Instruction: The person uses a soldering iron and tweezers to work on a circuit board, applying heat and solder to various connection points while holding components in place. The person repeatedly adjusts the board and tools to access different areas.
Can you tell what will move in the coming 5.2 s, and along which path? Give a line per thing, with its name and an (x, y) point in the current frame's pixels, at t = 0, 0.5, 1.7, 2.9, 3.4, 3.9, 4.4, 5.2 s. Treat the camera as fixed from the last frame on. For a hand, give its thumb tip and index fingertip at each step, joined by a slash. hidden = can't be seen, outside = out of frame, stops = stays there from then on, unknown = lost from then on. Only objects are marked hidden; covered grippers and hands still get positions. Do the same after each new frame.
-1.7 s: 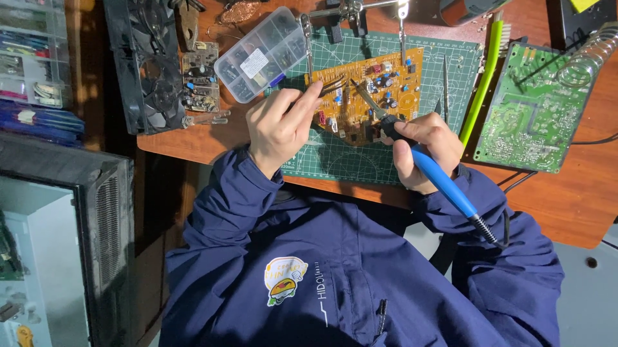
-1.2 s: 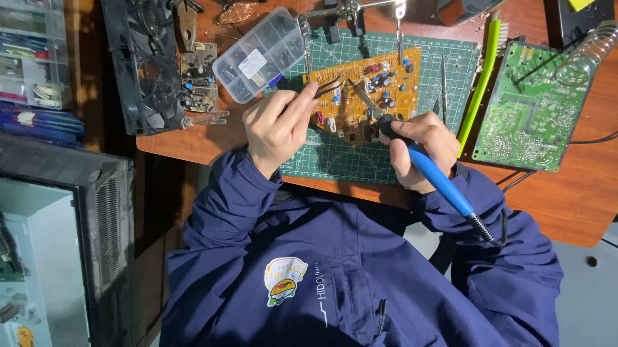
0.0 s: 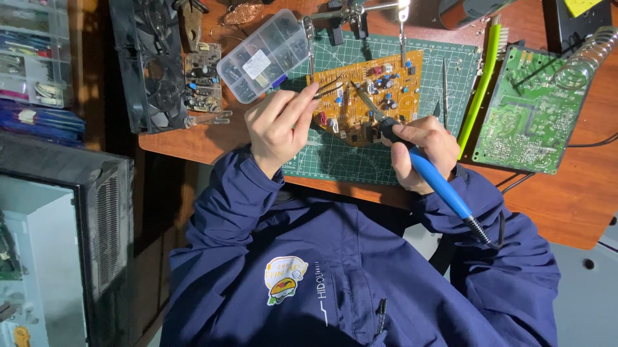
blue soldering iron: (422, 164) (421, 163) (420, 163) (421, 165) (421, 163) (481, 169) (547, 160) (533, 165)
metal tweezers: (317, 92) (317, 92) (315, 92) (315, 92) (316, 91) (319, 110) (363, 165) (381, 158)
left hand: (314, 100)/(318, 87) (314, 100)/(318, 87) (311, 101)/(315, 87) (311, 100)/(315, 88) (312, 99)/(314, 87) (320, 119)/(323, 107) (364, 166)/(368, 158) (378, 159)/(385, 155)
right hand: (398, 144)/(395, 129) (400, 140)/(396, 126) (397, 141)/(394, 128) (397, 144)/(393, 130) (398, 142)/(395, 128) (465, 148)/(452, 132) (545, 140)/(528, 129) (527, 148)/(506, 135)

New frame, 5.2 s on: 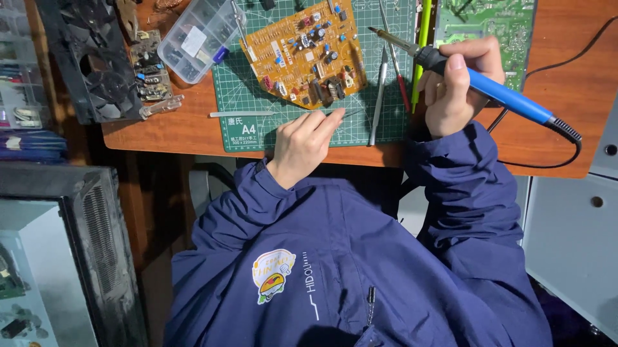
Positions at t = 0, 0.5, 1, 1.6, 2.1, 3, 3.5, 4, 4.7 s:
blue soldering iron: (473, 79) (465, 80) (457, 81) (452, 84) (449, 85) (449, 85) (422, 67) (387, 84) (383, 100)
metal tweezers: (339, 116) (338, 115) (339, 114) (341, 112) (342, 111) (336, 113) (251, 65) (252, 50) (258, 52)
left hand: (336, 118)/(342, 111) (338, 117)/(341, 110) (338, 118)/(342, 110) (341, 117)/(344, 108) (336, 115)/(342, 109) (328, 118)/(333, 112) (244, 68)/(253, 60) (247, 57)/(255, 51) (251, 61)/(258, 47)
right hand: (458, 59)/(444, 57) (448, 61)/(439, 60) (441, 61)/(431, 61) (431, 64)/(422, 64) (426, 65)/(418, 66) (427, 68)/(419, 68) (397, 49)/(385, 43) (363, 70)/(355, 62) (361, 81)/(356, 72)

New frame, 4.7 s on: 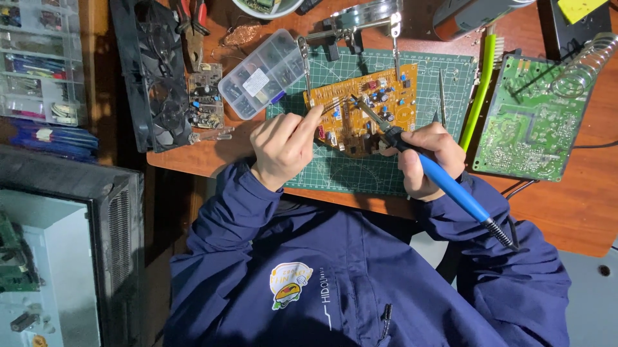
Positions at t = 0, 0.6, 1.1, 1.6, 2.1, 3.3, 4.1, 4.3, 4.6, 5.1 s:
right hand: (415, 149)/(409, 138) (413, 147)/(408, 136) (408, 147)/(403, 136) (408, 145)/(401, 135) (412, 145)/(408, 136) (406, 147)/(401, 136) (403, 148)/(399, 135) (407, 146)/(403, 135) (408, 148)/(404, 136) (402, 149)/(398, 136)

